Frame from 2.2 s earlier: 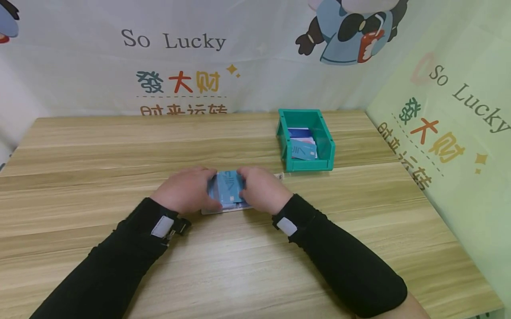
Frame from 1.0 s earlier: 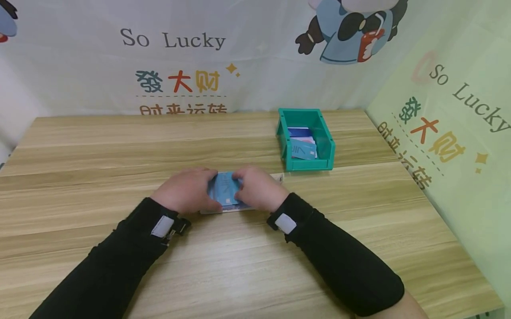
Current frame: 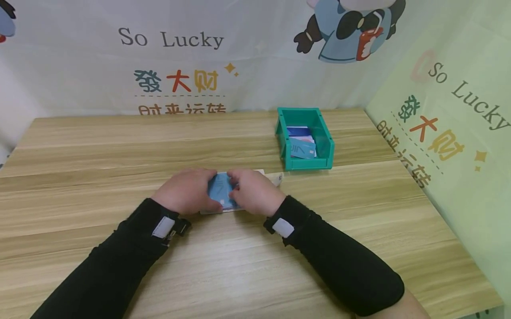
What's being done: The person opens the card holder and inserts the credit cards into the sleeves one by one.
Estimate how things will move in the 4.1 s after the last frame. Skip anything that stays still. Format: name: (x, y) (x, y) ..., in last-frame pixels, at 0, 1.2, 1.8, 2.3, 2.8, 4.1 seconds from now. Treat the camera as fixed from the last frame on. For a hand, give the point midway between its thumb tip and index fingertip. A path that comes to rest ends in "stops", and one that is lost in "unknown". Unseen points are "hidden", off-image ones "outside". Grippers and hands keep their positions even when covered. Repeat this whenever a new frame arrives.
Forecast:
light blue credit card: (303, 149) (303, 149) (303, 149) hidden hidden (297, 139)
right hand: (225, 181) (291, 136) (293, 146) (291, 144) (291, 142) (292, 136)

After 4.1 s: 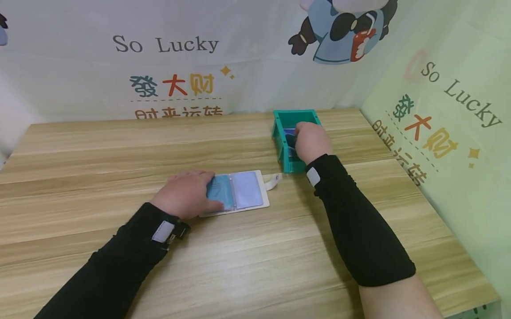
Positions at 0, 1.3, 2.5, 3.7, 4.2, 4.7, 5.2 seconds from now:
light blue credit card: (292, 141) (280, 137) (230, 171) (225, 187) stops
left hand: (216, 187) (219, 170) (219, 161) (217, 175) (216, 179) (219, 177) (221, 177)
right hand: (289, 137) (280, 132) (241, 161) (247, 180) stops

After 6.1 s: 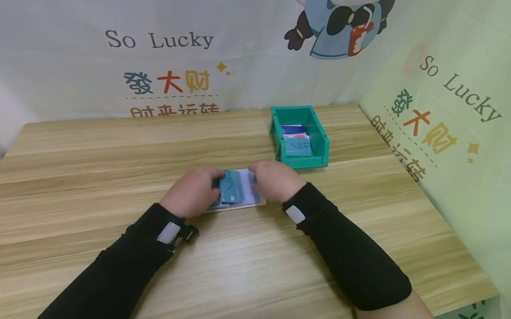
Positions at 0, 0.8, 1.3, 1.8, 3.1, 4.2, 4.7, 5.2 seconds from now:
light blue credit card: (232, 186) (239, 187) (242, 186) (241, 186) (240, 188) (218, 190) stops
right hand: (245, 178) (246, 174) (247, 176) (245, 173) (241, 177) (219, 180) (214, 186) (217, 193)

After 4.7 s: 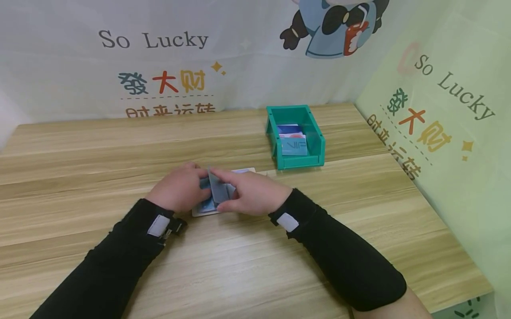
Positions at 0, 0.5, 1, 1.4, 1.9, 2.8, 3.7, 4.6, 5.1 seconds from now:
light blue credit card: (294, 147) (294, 147) (294, 147) (294, 147) hidden hidden hidden (285, 119) (247, 167)
right hand: (210, 187) (213, 193) (213, 199) (243, 158) (281, 140) (280, 139) (282, 137) (283, 116) (245, 157)

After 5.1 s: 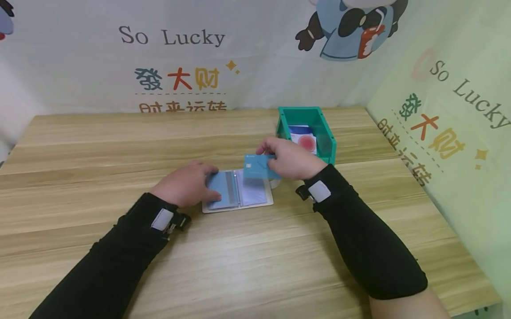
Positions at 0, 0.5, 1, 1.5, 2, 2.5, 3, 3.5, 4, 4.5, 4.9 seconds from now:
light blue credit card: (260, 167) (251, 178) (249, 178) (247, 183) (240, 190) (231, 189) (229, 188) (226, 190) (224, 189) stops
right hand: (257, 157) (246, 168) (244, 167) (242, 174) (236, 172) (226, 169) (233, 170) (228, 170) (226, 169) (231, 171) (247, 185)

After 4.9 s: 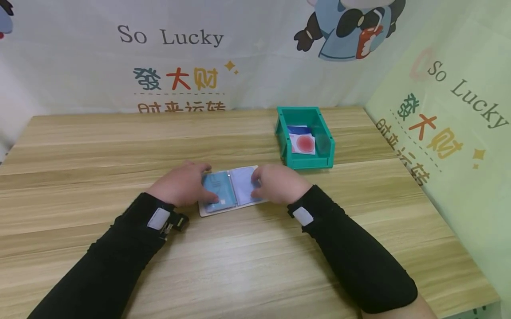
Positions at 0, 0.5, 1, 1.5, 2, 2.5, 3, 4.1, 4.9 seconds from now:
left hand: (213, 181) (212, 170) (215, 162) (222, 165) (233, 169) (232, 180) stops
right hand: (246, 184) (247, 192) (242, 190) (237, 191) (237, 194) (247, 181) (245, 184) (235, 179) (235, 179)

